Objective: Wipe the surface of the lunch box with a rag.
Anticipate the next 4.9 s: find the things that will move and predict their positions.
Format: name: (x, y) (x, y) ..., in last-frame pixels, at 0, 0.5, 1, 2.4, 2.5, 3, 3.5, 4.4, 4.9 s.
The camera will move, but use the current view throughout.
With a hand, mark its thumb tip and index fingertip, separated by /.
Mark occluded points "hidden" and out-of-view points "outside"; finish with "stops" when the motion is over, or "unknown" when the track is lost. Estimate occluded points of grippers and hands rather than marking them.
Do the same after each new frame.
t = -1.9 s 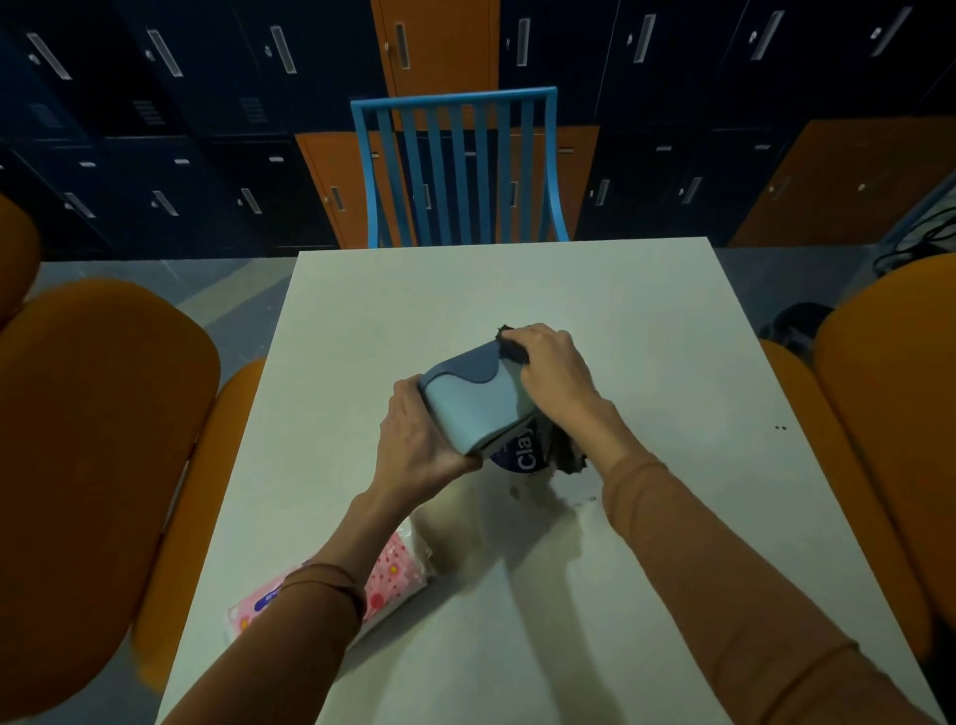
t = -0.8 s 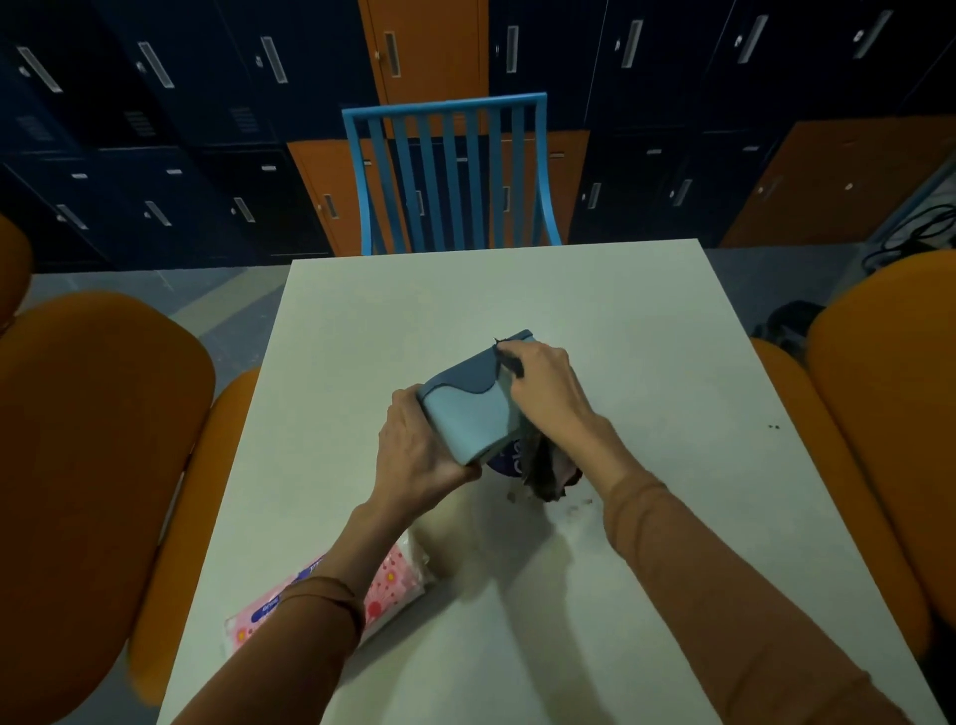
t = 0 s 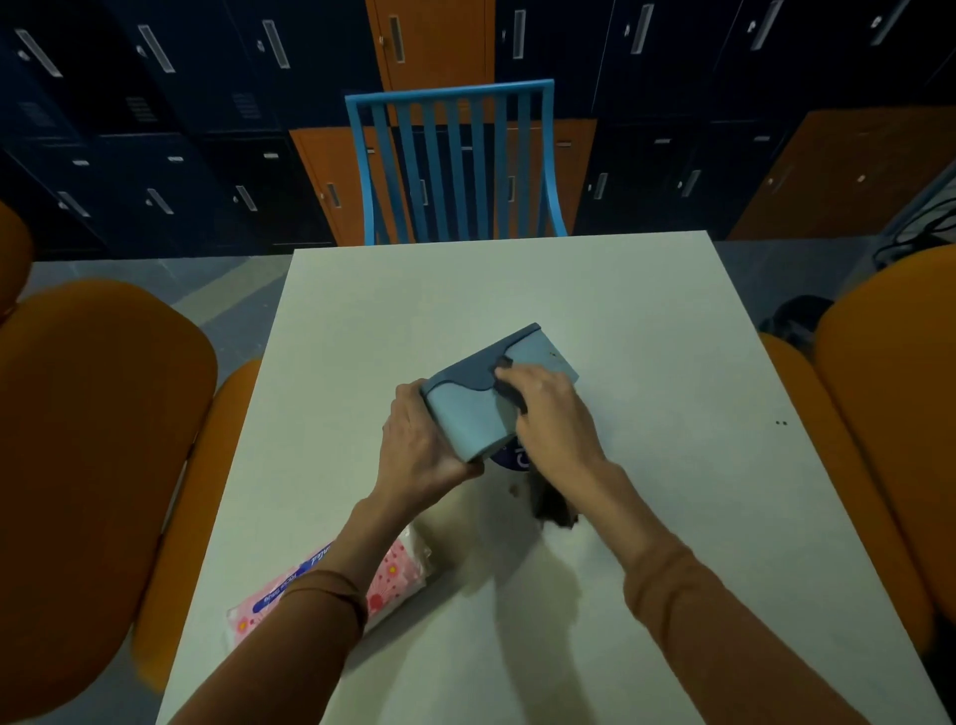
light blue lunch box base: (487, 404) (481, 409) (487, 407) (481, 408) (490, 405) (484, 407) (509, 391) (503, 393) (490, 410)
dark rag: (548, 490) (556, 472) (572, 486) (543, 487) (568, 448) (547, 487) (509, 522) (584, 405) (575, 444)
left hand: (486, 461)/(433, 387) (488, 460)/(430, 392) (484, 461)/(432, 392) (481, 466)/(429, 399) (483, 463)/(432, 398) (482, 466)/(434, 398) (488, 460)/(437, 390) (491, 454)/(441, 385) (472, 468)/(419, 404)
right hand: (533, 400)/(503, 361) (535, 378)/(507, 351) (560, 401)/(530, 362) (534, 401)/(499, 363) (557, 365)/(525, 335) (535, 401)/(500, 365) (503, 450)/(475, 402) (571, 330)/(543, 311) (574, 376)/(539, 342)

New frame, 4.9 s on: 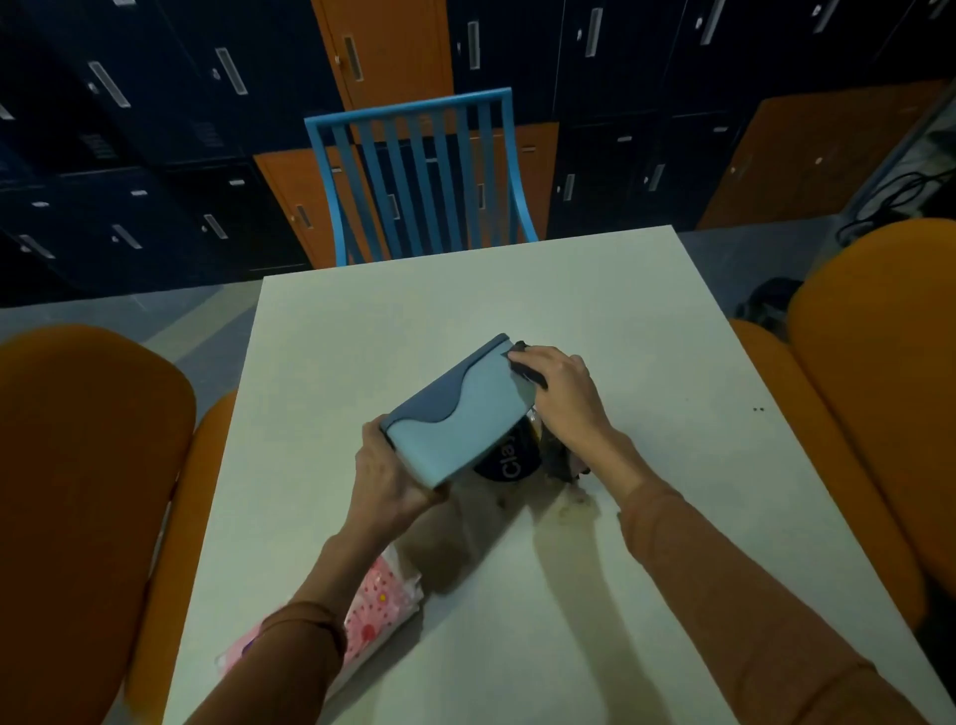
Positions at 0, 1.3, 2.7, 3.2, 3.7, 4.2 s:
light blue lunch box base: (469, 423) (478, 365) (467, 366) (479, 368) (458, 368) (478, 366)
dark blue ribbed lid: (442, 393) (471, 331) (460, 327) (468, 332) (454, 328) (463, 334)
dark rag: (557, 448) (538, 478) (520, 498) (509, 505) (533, 485) (476, 446)
left hand: (454, 484)/(397, 423) (512, 413)/(465, 336) (491, 417)/(426, 345) (492, 416)/(434, 349) (486, 420)/(419, 348) (483, 426)/(430, 356)
right hand: (550, 381)/(513, 350) (525, 410)/(495, 364) (510, 422)/(476, 375) (488, 437)/(448, 396) (518, 412)/(472, 374) (466, 438)/(437, 388)

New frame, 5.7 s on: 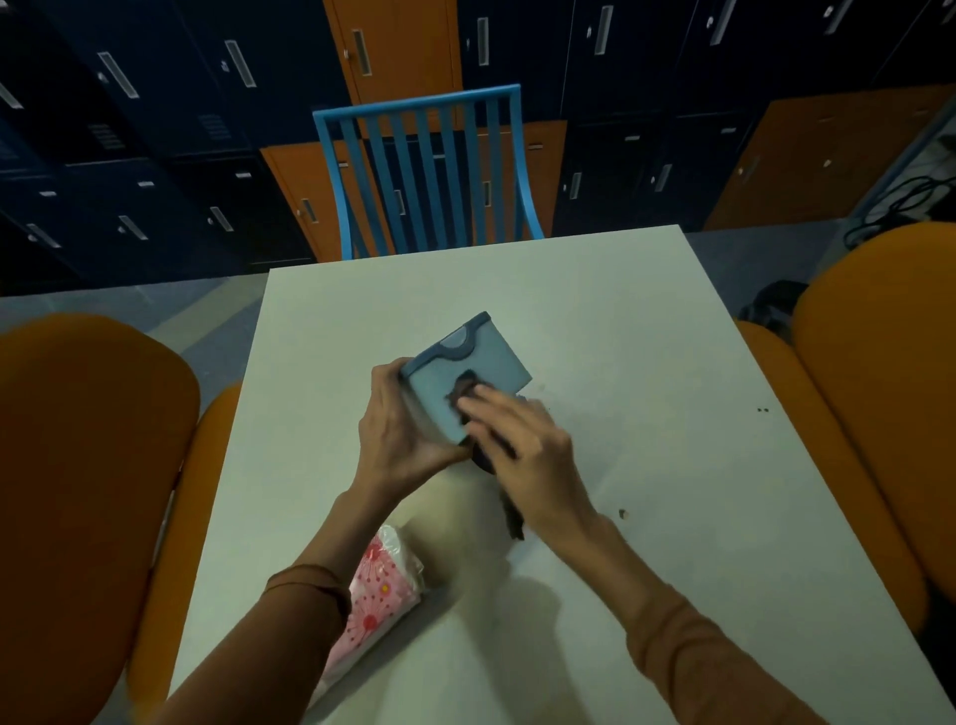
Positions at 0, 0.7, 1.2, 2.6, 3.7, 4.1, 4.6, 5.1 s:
light blue lunch box base: (460, 377) (443, 413) (459, 416) (491, 393) (492, 430) (493, 423) (526, 390) (532, 513)
dark blue ribbed lid: (448, 345) (429, 376) (448, 377) (467, 354) (467, 386) (470, 381) (497, 349) (522, 448)
dark rag: (493, 463) (529, 439) (547, 451) (525, 410) (557, 425) (552, 422) (603, 378) (635, 548)
left hand: (477, 435)/(420, 364) (454, 464)/(398, 386) (464, 463)/(421, 376) (459, 387)/(481, 420) (438, 418)/(453, 450) (444, 407)/(461, 444) (466, 385)/(484, 422) (474, 489)/(477, 503)
right hand: (478, 422)/(471, 393) (497, 348)/(487, 338) (523, 364)/(513, 355) (516, 414)/(517, 382) (561, 354)/(554, 345) (569, 359)/(564, 350) (623, 326)/(615, 322) (639, 452)/(630, 436)

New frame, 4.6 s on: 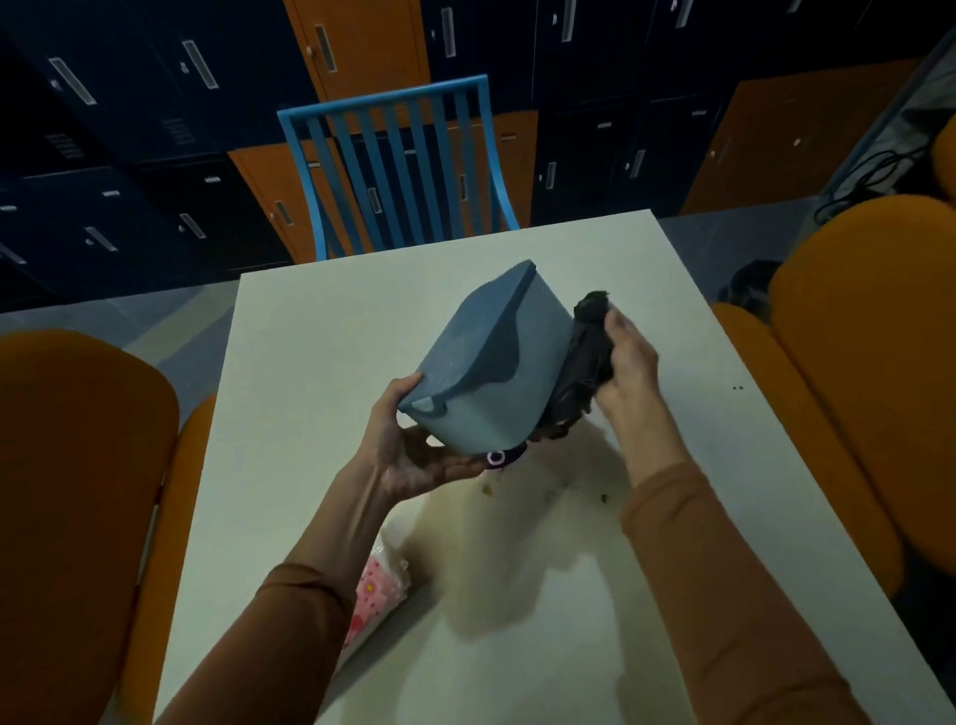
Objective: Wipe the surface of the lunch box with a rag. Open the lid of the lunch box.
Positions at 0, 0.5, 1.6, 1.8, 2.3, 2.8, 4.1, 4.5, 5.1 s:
light blue lunch box base: (505, 383) (520, 517) (537, 659) (547, 633) stops
dark blue ribbed lid: (472, 342) (501, 441) (533, 604) (544, 603) stops
dark rag: (580, 366) (608, 515) (641, 616) (654, 616) (685, 630) (677, 631) (510, 423) (521, 461) (522, 471)
left hand: (440, 381)/(462, 417) (452, 486)/(459, 499) outside/(443, 559) (509, 724)/(446, 564) outside/(455, 574) outside/(456, 577) (467, 445)/(491, 418) (503, 450)/(499, 438) (512, 463)/(501, 442)
right hand: (595, 312)/(588, 308) (614, 438)/(604, 423) (590, 543)/(582, 517) (527, 578)/(521, 539) (571, 585)/(552, 538) (636, 538)/(620, 514) (543, 425)/(558, 379) (549, 445)/(560, 416) (580, 453)/(584, 431)

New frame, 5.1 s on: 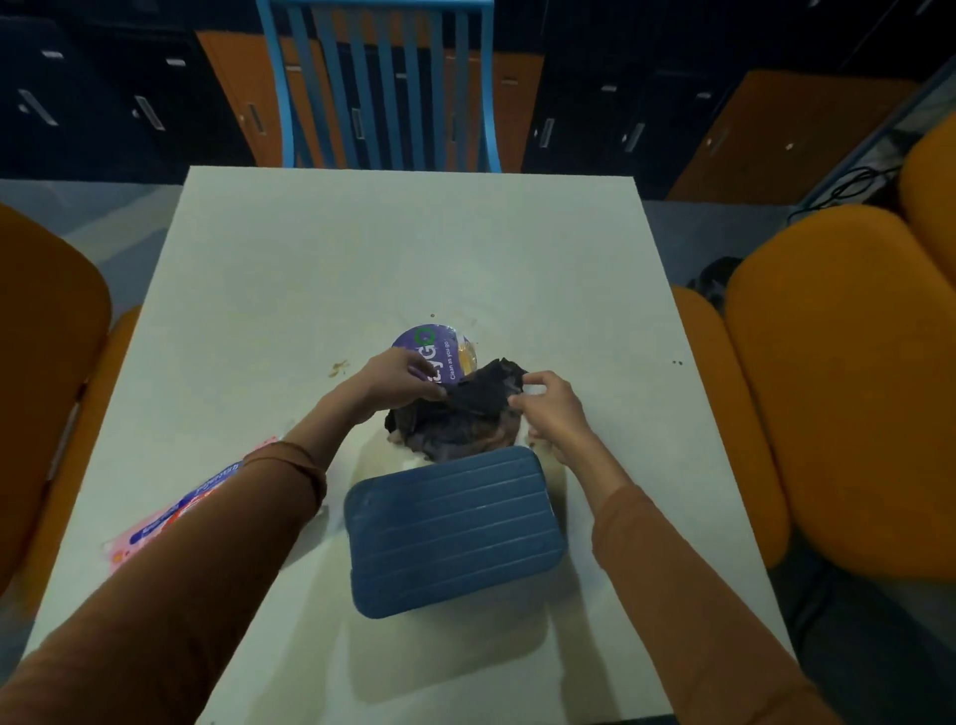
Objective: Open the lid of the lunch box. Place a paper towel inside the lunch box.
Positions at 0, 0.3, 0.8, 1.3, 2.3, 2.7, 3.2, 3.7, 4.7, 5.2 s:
dark blue ribbed lid: (454, 531) (454, 531) (454, 523) (458, 521) (586, 419) (636, 424) (644, 419) (653, 418) stops
pink paper towel pack: (187, 511) (187, 511) (187, 511) (187, 511) (187, 511) (187, 511) (187, 511) (187, 511) (176, 494) (167, 475)
left hand: (443, 396)/(438, 376) (420, 401)/(421, 385) (360, 517)/(350, 540) (369, 523)/(359, 536) (527, 403)/(510, 404) (631, 412)/(597, 402) (619, 390)/(580, 362) (334, 378)/(323, 355) (272, 455)/(220, 383) (240, 452)/(192, 369)
right hand: (513, 398)/(522, 378) (553, 426)/(551, 418) (533, 475)/(541, 499) (515, 501)/(531, 509) (679, 415)/(680, 432) (716, 424)/(714, 439) (740, 394)/(740, 395) (531, 363)/(524, 367) (194, 405)/(205, 439) (155, 432)/(177, 415)

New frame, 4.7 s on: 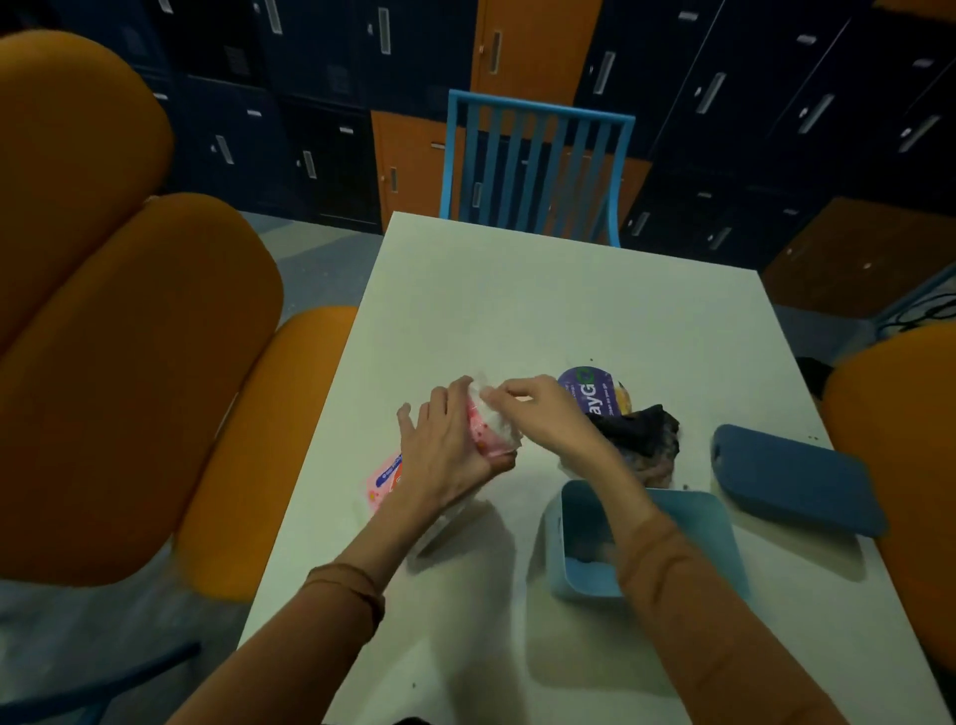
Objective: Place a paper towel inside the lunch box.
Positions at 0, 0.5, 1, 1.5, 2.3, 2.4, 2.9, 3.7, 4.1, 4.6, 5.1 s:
pink paper towel pack: (441, 460) (485, 435) (501, 438) (496, 463) (478, 456) (463, 472) (445, 477) (372, 533) stops
white paper towels: hidden (499, 398) (518, 400) (512, 410) (531, 415) (529, 387) (524, 385) (551, 453) (531, 468) (543, 451) (597, 424)
left hand: (518, 443)/(472, 379) (539, 427)/(479, 361) (549, 437)/(480, 359) (550, 453)/(476, 357) (529, 465)/(479, 390) (514, 467)/(462, 395) (500, 472)/(452, 388) (570, 410)/(535, 360) (531, 420)/(538, 430) (529, 445)/(520, 456) (530, 376)/(559, 405)
right hand: (486, 388)/(487, 417) (487, 399)/(489, 391) (514, 374)/(514, 375) (509, 415)/(505, 386) (545, 384)/(545, 389) (575, 364)/(571, 372) (549, 384)/(546, 380) (589, 396)/(578, 395) (541, 399)/(550, 392) (573, 415)/(567, 400) (657, 413)/(646, 402)

